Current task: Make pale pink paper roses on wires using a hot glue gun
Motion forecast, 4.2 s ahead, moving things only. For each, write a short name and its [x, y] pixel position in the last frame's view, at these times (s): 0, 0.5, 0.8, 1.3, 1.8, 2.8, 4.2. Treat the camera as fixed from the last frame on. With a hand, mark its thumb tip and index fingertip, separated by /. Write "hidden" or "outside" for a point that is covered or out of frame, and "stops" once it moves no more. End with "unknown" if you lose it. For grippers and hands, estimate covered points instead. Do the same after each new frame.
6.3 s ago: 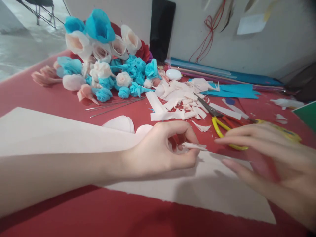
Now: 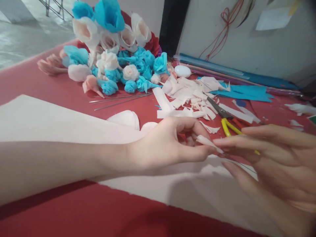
left hand: [214, 153]/[206, 149] [216, 153]/[205, 149] [221, 152]/[204, 148] [222, 152]/[201, 148] [221, 152]/[201, 149] [218, 152]/[203, 148] [217, 153]/[202, 148]
right hand: [239, 172]/[241, 148] [236, 145]/[260, 119] unknown

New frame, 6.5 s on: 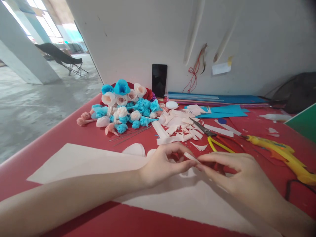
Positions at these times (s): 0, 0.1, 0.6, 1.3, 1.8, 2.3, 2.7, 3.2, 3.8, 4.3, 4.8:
pale pink paper rosebud on wire: [192, 159] [192, 158] [193, 159] [195, 152] [188, 157] [188, 157] [190, 156] [236, 165] [241, 165] [231, 163] [230, 161]
pale pink paper petal: [151, 153] [151, 153] [151, 153] [151, 153] [172, 160] [174, 162] [170, 153] [213, 155] [225, 156] [225, 154] [224, 156]
left hand: [198, 162]/[193, 163] [198, 164]/[193, 164] [193, 157]/[193, 165] [182, 133]/[177, 151] [171, 162]/[171, 164] [171, 161]/[173, 164] [166, 146]/[166, 150] [205, 143]/[211, 145] [222, 164]/[235, 153] [221, 158]/[246, 164] [223, 164]/[252, 163]
right hand: [197, 165]/[195, 166] [196, 168]/[193, 165] [197, 166]/[197, 177] [198, 158]/[200, 171] [190, 160]/[193, 176] [189, 160]/[192, 175] [192, 161]/[195, 175] [224, 169]/[225, 171] [227, 174]/[227, 174] [221, 170]/[222, 170] [213, 168]/[217, 165]

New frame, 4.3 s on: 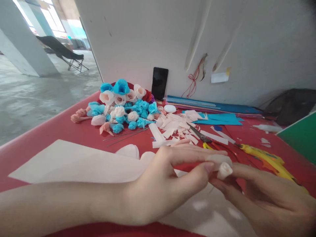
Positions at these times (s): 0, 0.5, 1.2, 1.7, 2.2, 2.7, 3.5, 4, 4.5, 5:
pale pink paper rosebud on wire: [225, 171] [224, 169] [208, 154] [207, 156] [213, 158] [212, 160] [215, 159] [218, 160] stops
pale pink paper petal: [219, 161] [218, 164] [212, 151] [214, 155] [219, 157] [218, 160] [221, 160] stops
left hand: [214, 165]/[238, 173] [216, 171]/[245, 173] [216, 162]/[218, 182] [216, 160]/[221, 177] [218, 164]/[220, 180] [211, 167]/[221, 174] [217, 172]/[227, 180] [218, 175]/[229, 181] [218, 175]/[227, 184] [216, 173]/[223, 188]
right hand: [214, 178]/[215, 178] [207, 176]/[210, 172] [212, 172]/[212, 168] [211, 172]/[210, 166] [221, 179]/[221, 186] [218, 178]/[218, 185] [215, 177]/[213, 176] [212, 182]/[216, 178] [211, 182]/[216, 177] [210, 182]/[215, 180]

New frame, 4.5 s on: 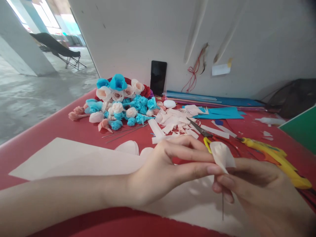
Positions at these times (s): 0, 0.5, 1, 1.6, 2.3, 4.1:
pale pink paper rosebud on wire: [220, 155] [218, 154] [219, 156] [222, 161] [217, 159] [218, 199]
pale pink paper petal: [226, 156] [224, 155] [225, 156] [229, 163] [225, 161] [224, 197]
left hand: [219, 169]/[229, 178] [217, 167]/[225, 183] [221, 170]/[231, 184] [223, 176]/[236, 192] [223, 177]/[225, 180] [215, 196]/[216, 200]
right hand: [211, 177]/[217, 171] [210, 177]/[216, 174] [212, 173]/[214, 180] [214, 176]/[219, 189] [214, 179]/[224, 200] unknown

